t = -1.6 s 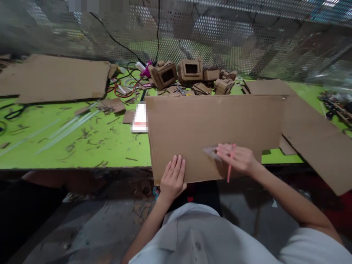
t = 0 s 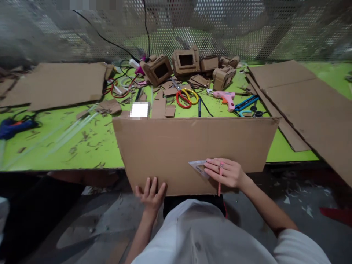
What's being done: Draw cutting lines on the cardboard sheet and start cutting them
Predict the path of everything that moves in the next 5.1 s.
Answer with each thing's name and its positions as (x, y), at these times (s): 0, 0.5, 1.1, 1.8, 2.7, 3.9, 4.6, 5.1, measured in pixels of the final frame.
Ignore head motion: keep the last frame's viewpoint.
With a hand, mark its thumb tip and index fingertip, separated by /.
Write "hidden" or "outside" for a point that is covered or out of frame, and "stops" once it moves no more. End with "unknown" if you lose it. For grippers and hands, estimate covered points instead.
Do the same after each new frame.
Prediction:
notched cardboard sheet: (194, 153) (170, 157) (168, 154) (168, 170) (163, 165) (168, 155) (167, 160) (166, 163)
pink pencil: (220, 179) (206, 184) (212, 170) (207, 160) (241, 150) (245, 155) (266, 151) (250, 122)
clear triangular ruler: (200, 167) (185, 172) (194, 155) (196, 145) (211, 136) (216, 141) stops
left hand: (162, 185)/(166, 184) (140, 191)/(147, 188) (140, 193)/(142, 182) (184, 156)/(192, 148) (206, 145)/(215, 137) (213, 154)/(219, 138) stops
right hand: (212, 172)/(205, 172) (194, 178)/(190, 177) (208, 162)/(199, 157) (205, 150)/(197, 142) (233, 140)/(241, 139) (235, 143)/(241, 141) (235, 131)/(236, 128) (246, 131)/(259, 114)

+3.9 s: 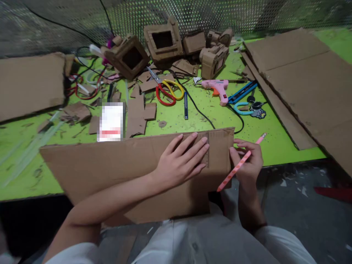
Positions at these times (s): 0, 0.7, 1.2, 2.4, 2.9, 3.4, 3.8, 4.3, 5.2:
notched cardboard sheet: (146, 175) (142, 184) stops
pink pencil: (241, 163) (268, 165) (247, 126) (241, 169) (239, 169) (235, 174) (235, 194) (239, 214) (236, 203)
right hand: (229, 148)/(236, 146) (228, 138)/(229, 133) (241, 138)/(258, 115) (214, 142)/(213, 140) (211, 142)/(210, 139) (212, 146)/(209, 142) (212, 162)/(211, 159) (215, 180)/(213, 179) (213, 169)/(211, 167)

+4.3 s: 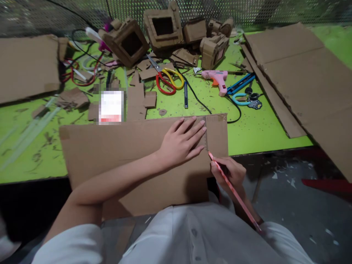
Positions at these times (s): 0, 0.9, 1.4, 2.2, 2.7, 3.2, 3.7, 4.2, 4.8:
notched cardboard sheet: (146, 166) (147, 166) (146, 167) (146, 162) (152, 164) (153, 157) (146, 154) (154, 162) (154, 163)
pink pencil: (234, 191) (232, 182) (227, 164) (236, 169) (241, 164) (242, 173) (215, 158) (161, 108) (168, 122)
clear triangular ruler: (203, 133) (203, 133) (203, 133) (185, 168) (183, 160) (183, 158) (182, 155) (180, 157) (179, 156)
left hand: (202, 147)/(207, 129) (203, 147)/(206, 129) (202, 146)/(207, 128) (185, 176)/(187, 165) (190, 177)/(192, 164) (193, 177)/(190, 163) stops
right hand: (214, 164)/(212, 162) (212, 153)/(210, 151) (210, 141)/(207, 136) (225, 142)/(227, 135) (224, 135)/(223, 130) (230, 144)/(231, 139) (200, 144)/(197, 145) (140, 151)/(163, 141) (150, 158)/(164, 148)

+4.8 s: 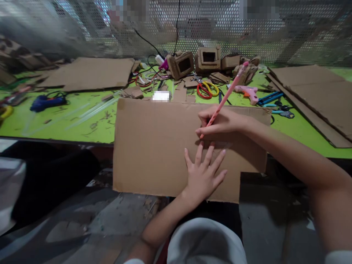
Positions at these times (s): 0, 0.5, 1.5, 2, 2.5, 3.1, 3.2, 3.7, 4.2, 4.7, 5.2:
notched cardboard sheet: (188, 150) (186, 149) (186, 149) (187, 149) (186, 149) (184, 151) (184, 150) (186, 152) (182, 153) (185, 149) (182, 145)
pink pencil: (224, 100) (225, 99) (225, 101) (226, 100) (234, 100) (275, 109) (272, 110) (223, 104) (288, 116) (299, 132) (318, 124)
clear triangular ruler: (213, 147) (214, 147) (215, 147) (215, 146) (215, 147) (214, 146) (214, 146) (214, 147) (214, 148) (233, 149) (233, 149)
left hand: (225, 170)/(225, 151) (224, 170)/(225, 151) (224, 171)/(225, 151) (224, 170)/(225, 151) (225, 170)/(225, 151) (225, 170)/(226, 151) (225, 170)/(227, 151) (226, 170)/(226, 151) (226, 172)/(226, 153) (246, 172)/(249, 154) (243, 171)/(245, 153)
right hand: (197, 134)/(210, 128) (196, 134)/(210, 127) (197, 134)/(209, 127) (198, 135)/(209, 130) (208, 133)/(217, 130) (232, 133)/(245, 132) (230, 133)/(243, 133) (199, 132)/(209, 128) (250, 118)/(256, 122) (276, 116)/(268, 122) (284, 118)/(271, 132)

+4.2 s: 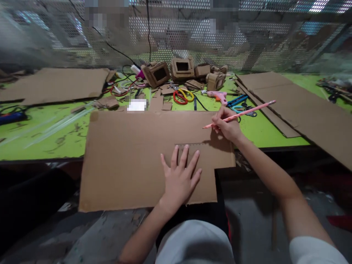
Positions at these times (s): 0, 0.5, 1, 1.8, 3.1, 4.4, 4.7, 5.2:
notched cardboard sheet: (157, 157) (161, 153) (158, 149) (157, 149) (155, 151) (157, 152) stops
pink pencil: (240, 114) (249, 127) (258, 119) (254, 116) (222, 105) (260, 135) (234, 134) (239, 114)
clear triangular ruler: (189, 149) (207, 148) (207, 147) (206, 148) (206, 149) (206, 147) (206, 148) (197, 150)
left hand: (201, 169)/(200, 152) (220, 167)/(219, 150) (217, 167)/(217, 150) (217, 167)/(216, 151) (218, 167)/(216, 151) (219, 166)/(217, 151) (218, 166)/(216, 151) (208, 170)/(205, 153)
right hand: (211, 118)/(220, 122) (230, 115)/(229, 121) (235, 116)/(230, 129) (208, 130)/(214, 136) (192, 134)/(201, 136) (213, 140)/(217, 143) (193, 143)/(198, 144) (217, 112)/(219, 117)

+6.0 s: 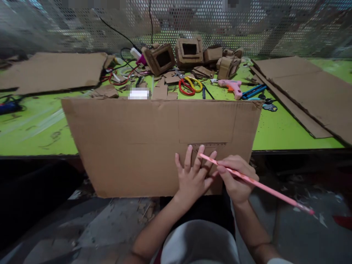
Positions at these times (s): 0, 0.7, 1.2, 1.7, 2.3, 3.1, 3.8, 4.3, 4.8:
notched cardboard sheet: (162, 147) (165, 146) (165, 149) (165, 151) (162, 155) (156, 155) (157, 151) stops
pink pencil: (255, 183) (245, 120) (247, 123) (287, 128) (318, 128) (299, 132) (287, 129) (287, 137) (277, 155)
right hand: (216, 167)/(217, 166) (202, 131)/(213, 134) (203, 134)/(214, 136) (232, 133)/(243, 137) (285, 131)/(283, 140) (242, 128)/(247, 126) (237, 119)/(243, 128) (235, 125)/(245, 133) (233, 131)/(240, 135)

